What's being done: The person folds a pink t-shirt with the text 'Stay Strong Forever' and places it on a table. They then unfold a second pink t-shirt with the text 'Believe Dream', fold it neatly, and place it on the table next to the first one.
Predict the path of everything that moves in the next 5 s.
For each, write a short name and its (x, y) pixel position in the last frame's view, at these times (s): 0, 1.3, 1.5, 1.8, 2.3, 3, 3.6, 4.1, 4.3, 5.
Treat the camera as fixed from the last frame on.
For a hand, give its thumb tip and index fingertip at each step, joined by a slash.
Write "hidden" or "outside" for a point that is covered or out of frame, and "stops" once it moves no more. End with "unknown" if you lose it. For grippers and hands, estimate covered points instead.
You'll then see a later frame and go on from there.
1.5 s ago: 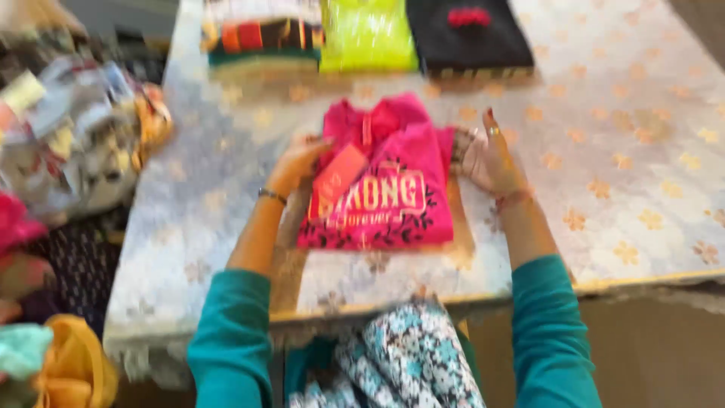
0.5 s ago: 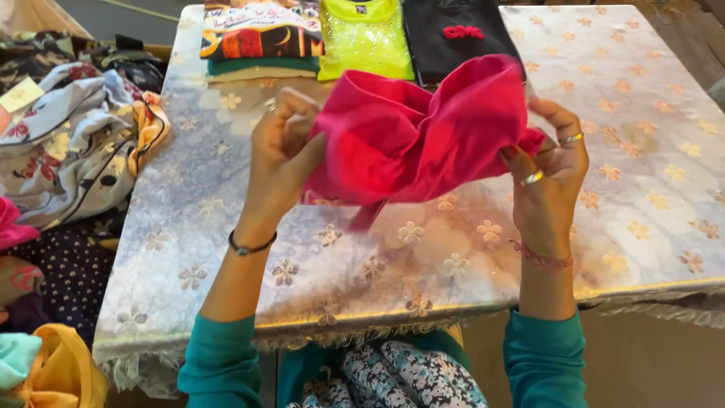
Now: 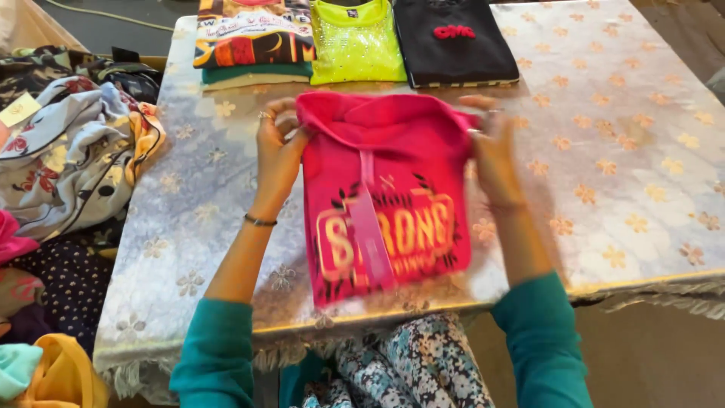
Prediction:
left hand: (311, 124)/(297, 107) (319, 268)/(315, 234) (307, 243)/(303, 209) (329, 147)/(304, 143) (312, 134)/(300, 132) (311, 138)/(300, 137) (323, 200)/(325, 202) (323, 263)/(321, 246) (321, 277)/(311, 239) (367, 243)/(329, 195)
right hand: (460, 126)/(466, 100) (456, 248)/(466, 251) (470, 227)/(472, 228) (422, 143)/(425, 148) (425, 122)/(430, 121) (433, 135)/(435, 140) (433, 193)/(430, 191) (445, 246)/(446, 225) (452, 251)/(458, 230) (401, 245)/(414, 198)

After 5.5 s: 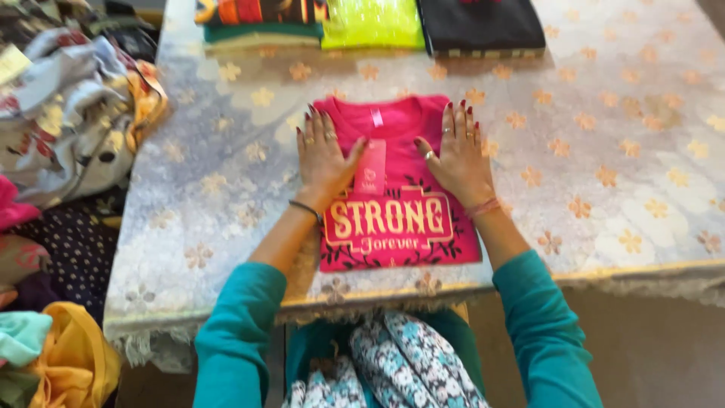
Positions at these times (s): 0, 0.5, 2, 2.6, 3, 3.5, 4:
pink 'Stay Strong Forever' t-shirt: (394, 184) (400, 190) (398, 192) (396, 196) (398, 199) (400, 194) (409, 172)
left hand: (372, 148)/(329, 116) (318, 109)/(304, 98) (329, 111)/(321, 113) (369, 125)/(360, 98) (346, 125)/(317, 97) (347, 131)/(330, 140) (353, 156)/(342, 109)
right hand: (413, 147)/(445, 110) (445, 118)/(459, 95) (445, 113)/(444, 111) (444, 115)/(447, 100) (450, 111)/(468, 91) (441, 132)/(446, 136) (455, 157)/(454, 116)

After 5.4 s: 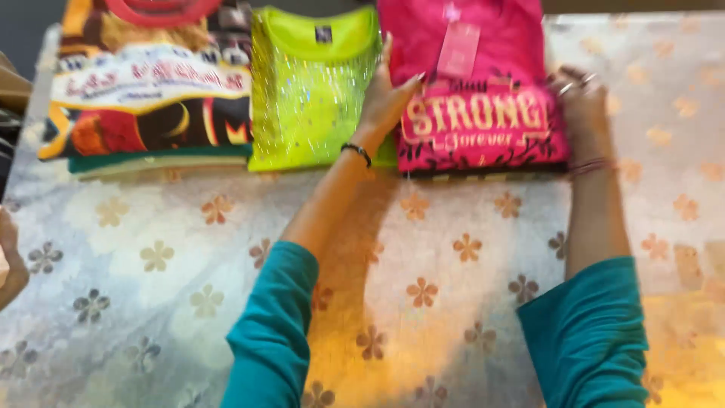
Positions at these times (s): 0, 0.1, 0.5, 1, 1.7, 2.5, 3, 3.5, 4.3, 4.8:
pink 'Stay Strong Forever' t-shirt: (476, 79) (471, 81) (472, 74) (453, 61) (456, 65) (468, 40) stops
left hand: (418, 77)/(384, 31) (415, 77)/(378, 35) (425, 119)/(393, 83) (420, 128)/(414, 89) (411, 134)/(401, 110) (343, 243)/(339, 227) outside outside outside outside
right hand: (552, 86)/(559, 72) (563, 84)/(568, 70) (554, 107)/(559, 93) (537, 126)/(526, 92) (539, 148)/(534, 113) (527, 211)/(532, 186) (522, 222)/(532, 202) (522, 231)/(529, 208) (523, 244)/(531, 217) (519, 242)/(528, 217)

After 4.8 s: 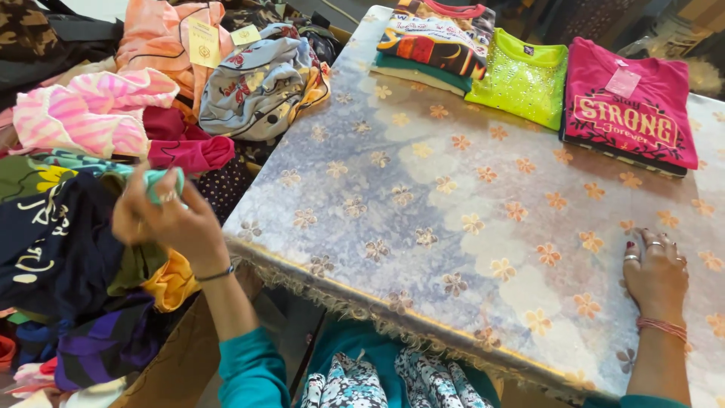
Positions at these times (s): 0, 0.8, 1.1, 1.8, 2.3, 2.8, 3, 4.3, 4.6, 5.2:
pink 'Believe Dream' t-shirt: (187, 145) (229, 138) (424, 179) (544, 171) (504, 175) (509, 162) (508, 164) (549, 168) (538, 224) (630, 96)
mint green garment: (142, 179) (198, 218) stops
left hand: (176, 178)/(176, 172) (338, 87)/(336, 90) (588, 202)/(590, 194) (428, 130)/(441, 116) (388, 95)/(382, 87) (464, 152)/(454, 125) (463, 172)/(472, 151) (388, 85)/(402, 81) (362, 117)/(357, 138) outside
right hand: (632, 248)/(645, 233) (584, 218)/(606, 207) (559, 201)/(575, 193) (687, 199)/(677, 194) (691, 203)/(697, 196) (575, 184)/(602, 171) (552, 205)/(566, 185) outside outside outside

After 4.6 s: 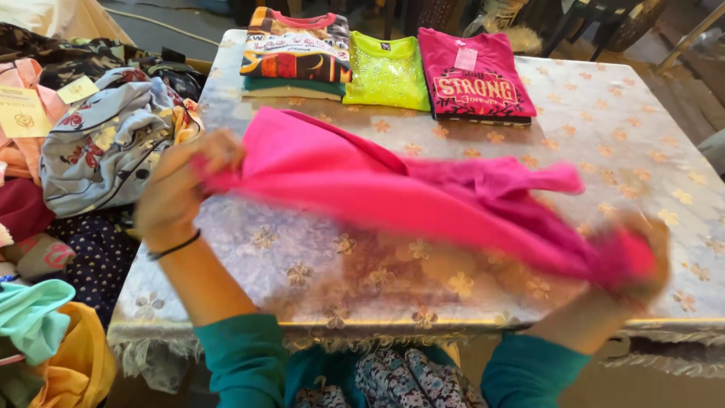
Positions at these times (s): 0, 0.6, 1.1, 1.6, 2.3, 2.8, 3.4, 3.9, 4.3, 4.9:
pink 'Believe Dream' t-shirt: (413, 198) (452, 69) (380, 195) (370, 206) (375, 198) (376, 204) (374, 214) (369, 211) (369, 219) (368, 220)
left hand: (213, 144)/(217, 166) outside (195, 208)/(202, 217) (292, 149)/(265, 134) (257, 157)/(240, 152) (264, 148)/(231, 127) (247, 150)/(214, 149) (258, 163)/(239, 156) (240, 173)/(218, 173) (296, 170)/(286, 157)
right hand: (599, 201)/(595, 217) outside (596, 307)/(567, 283) (488, 150)/(501, 149) (531, 143)/(536, 142) (518, 150)/(542, 147) (526, 156)/(547, 163) (506, 174)/(517, 167) (516, 179)/(536, 181) (478, 164)/(479, 155)

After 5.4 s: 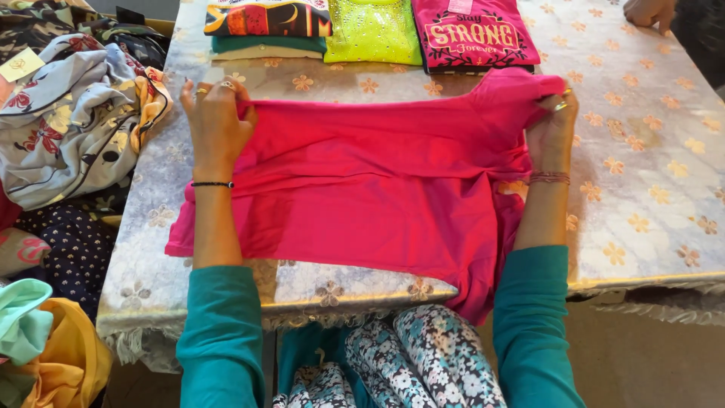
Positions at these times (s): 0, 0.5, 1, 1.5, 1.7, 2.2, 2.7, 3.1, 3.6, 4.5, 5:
pink 'Believe Dream' t-shirt: (362, 184) (367, 183) (364, 189) (375, 125) (372, 143) (363, 139) (367, 143) (372, 148) (373, 152) (370, 130) (370, 126)
left hand: (253, 108)/(245, 100) (221, 102)/(213, 97) (268, 137)/(268, 143) (234, 3)/(226, 9) (258, 20)/(232, 25) (282, 137)/(268, 106) (288, 238)/(293, 193) (265, 234)/(273, 211) (211, 224)/(221, 207) (210, 126)/(216, 129) (223, 153)/(230, 156)
right hand: (542, 99)/(550, 85) (539, 100)/(547, 76) (511, 143)/(496, 139) (539, 4)/outside (484, 30)/outside (517, 143)/(534, 131) (556, 219)/(557, 222) (533, 284)/(538, 283) (508, 316)/(509, 293) (599, 139)/(565, 142) (560, 186)/(558, 189)

